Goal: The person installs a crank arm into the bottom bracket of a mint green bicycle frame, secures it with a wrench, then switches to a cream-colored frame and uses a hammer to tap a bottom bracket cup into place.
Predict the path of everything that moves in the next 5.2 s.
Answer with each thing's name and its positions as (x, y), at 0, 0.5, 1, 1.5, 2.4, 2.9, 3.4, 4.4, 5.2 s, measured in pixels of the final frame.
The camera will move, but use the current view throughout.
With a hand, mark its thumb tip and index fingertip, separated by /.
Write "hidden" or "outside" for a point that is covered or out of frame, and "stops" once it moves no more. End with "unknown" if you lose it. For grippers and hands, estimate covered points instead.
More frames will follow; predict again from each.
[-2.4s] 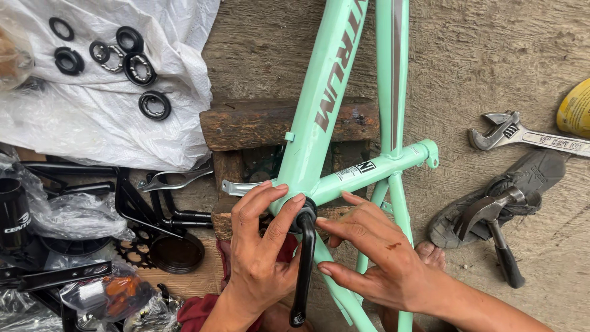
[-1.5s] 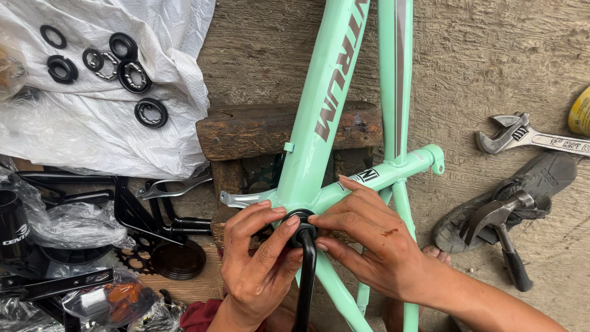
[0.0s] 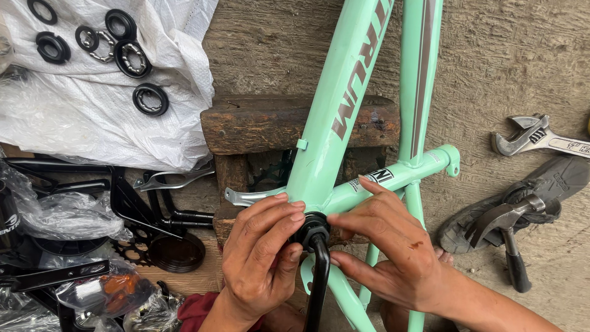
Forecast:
left hand: (305, 242)/(298, 213) (313, 252)/(304, 221) (306, 245)/(300, 221) (322, 257)/(306, 223) (317, 253)/(317, 224) (315, 252)/(320, 223) (309, 246)/(322, 219) (309, 243)/(326, 221) (316, 247)/(310, 224)
right hand: (334, 258)/(334, 220) (336, 268)/(334, 231) (338, 272)/(339, 237) (340, 271)/(342, 236) (334, 254)/(332, 228) (333, 254)/(334, 230) (333, 258)/(339, 234) (332, 257)/(340, 233) (326, 259)/(337, 224)

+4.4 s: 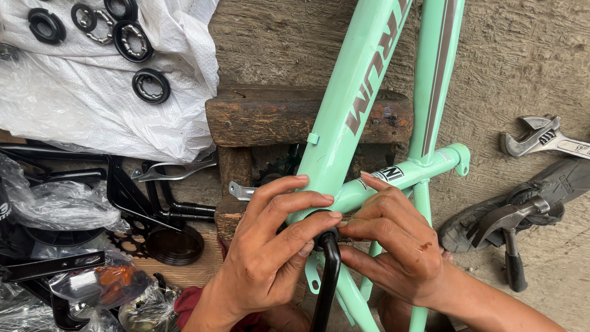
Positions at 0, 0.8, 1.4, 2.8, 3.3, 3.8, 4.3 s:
left hand: (314, 240)/(332, 218) (321, 245)/(316, 220) (323, 256)/(314, 220) (329, 252)/(320, 217) (322, 252)/(317, 224) (325, 250)/(322, 219) (318, 232)/(327, 208)

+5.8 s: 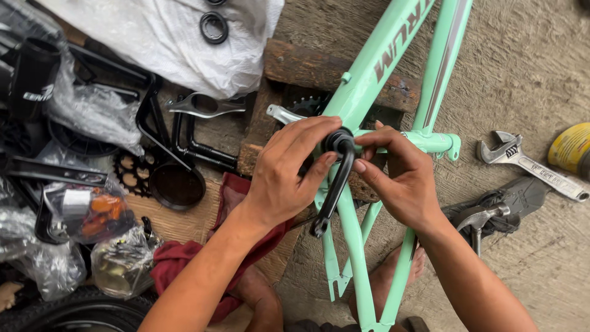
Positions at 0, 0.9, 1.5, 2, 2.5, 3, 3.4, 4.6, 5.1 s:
mint green bicycle frame: (354, 103) (361, 91) (362, 91) (366, 86) (366, 86) (368, 84) (367, 85) (363, 88) (367, 86)
black crank arm: (336, 186) (374, 153) (377, 156) (384, 157) (384, 161) (385, 160) (384, 162) (382, 160) (395, 158)
black threaded lock ring: (339, 142) (373, 121) (373, 120) (380, 121) (381, 123) (381, 124) (380, 124) (371, 124) (382, 122)
left hand: (336, 154)/(335, 121) (361, 133)/(365, 106) (370, 141)/(364, 104) (369, 138)/(374, 110) (370, 137)/(373, 112) (366, 137)/(378, 110) (360, 156)/(375, 105) (359, 156)/(349, 102) (366, 154)/(358, 100)
right hand: (353, 168)/(356, 133) (384, 134)/(386, 105) (388, 131)/(394, 111) (385, 131)/(393, 107) (383, 135)/(393, 108) (380, 136)/(395, 115) (377, 133)/(393, 108) (376, 137)/(384, 109) (393, 141)/(381, 100)

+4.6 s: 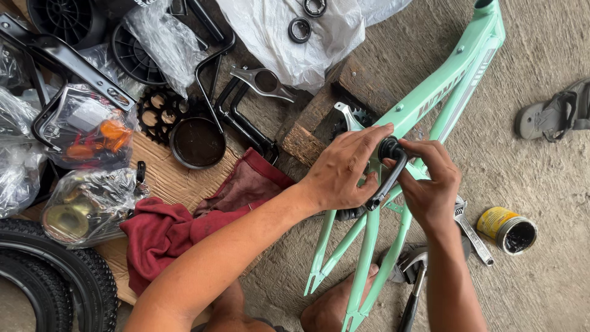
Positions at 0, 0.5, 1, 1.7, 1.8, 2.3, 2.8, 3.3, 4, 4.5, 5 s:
mint green bicycle frame: (398, 120) (401, 120) (407, 118) stops
black crank arm: (389, 180) (401, 181) (418, 182) (422, 182) (421, 182) (421, 181) (421, 183) (423, 182) stops
black threaded lock ring: (390, 149) (400, 151) (413, 152) (416, 152) stops
left hand: (371, 172)/(388, 125) (376, 173)/(393, 127) (390, 176)/(403, 129) (397, 179)/(408, 128) (398, 179)/(407, 129) (398, 177)/(407, 127) (399, 178)/(409, 129) stops
right hand: (386, 163)/(401, 142) (400, 169)/(406, 134) (424, 169)/(421, 145) (425, 165)/(422, 143) (427, 166)/(421, 142) (423, 166)/(423, 144) (431, 167)/(421, 142) (427, 168)/(424, 139) (420, 164)/(425, 141) (432, 167)/(423, 141) (432, 175)/(427, 145)

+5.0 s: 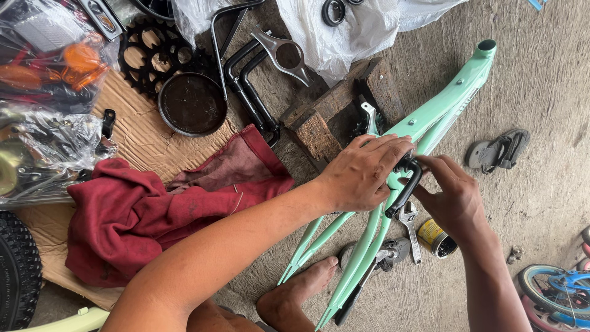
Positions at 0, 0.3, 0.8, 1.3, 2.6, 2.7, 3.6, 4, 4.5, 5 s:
right hand: (408, 184)/(413, 157) (409, 195)/(418, 153) (409, 196)/(423, 159) (409, 198)/(421, 164) (401, 184)/(418, 153) (401, 190)/(413, 169) (405, 208)/(409, 194) (414, 194)/(430, 162) (395, 175)/(409, 153) (395, 175)/(409, 153)

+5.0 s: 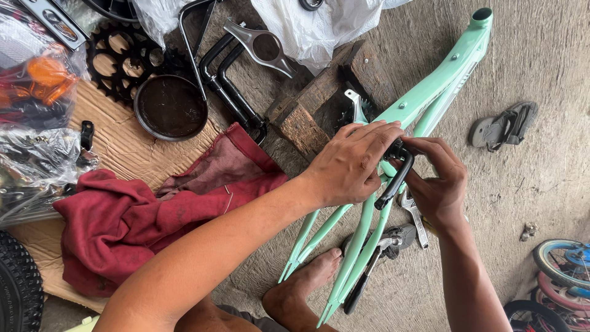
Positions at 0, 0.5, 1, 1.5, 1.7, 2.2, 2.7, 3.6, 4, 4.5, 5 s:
mint green bicycle frame: (402, 115) (402, 114) (402, 115) (403, 115) (403, 115) (402, 115) (403, 115) (395, 120) (379, 115) (354, 102) (347, 98)
black crank arm: (396, 181) (397, 181) (397, 182) (397, 181) (397, 181) (397, 181) (397, 181) (374, 181) (343, 166) (298, 140) (290, 135)
black threaded lock ring: (396, 149) (397, 148) (397, 149) (397, 150) (397, 150) (397, 150) (397, 150) (383, 146) (356, 136) (326, 115) (318, 110)
left hand: (375, 171)/(399, 126) (376, 172)/(400, 125) (374, 169)/(400, 125) (375, 169)/(401, 126) (374, 170)/(401, 125) (375, 170)/(401, 126) (375, 169)/(401, 126) (360, 163)/(390, 122) (354, 150)/(371, 120) (312, 135)/(346, 110) (316, 134)/(325, 80)
right hand: (391, 163)/(403, 138) (391, 166)/(406, 135) (390, 165)/(402, 138) (390, 164)/(404, 140) (387, 166)/(407, 137) (389, 166)/(404, 140) (390, 166)/(406, 138) (405, 187)/(438, 130) (404, 231)/(430, 204) (365, 224)/(387, 196) (367, 227)/(384, 199)

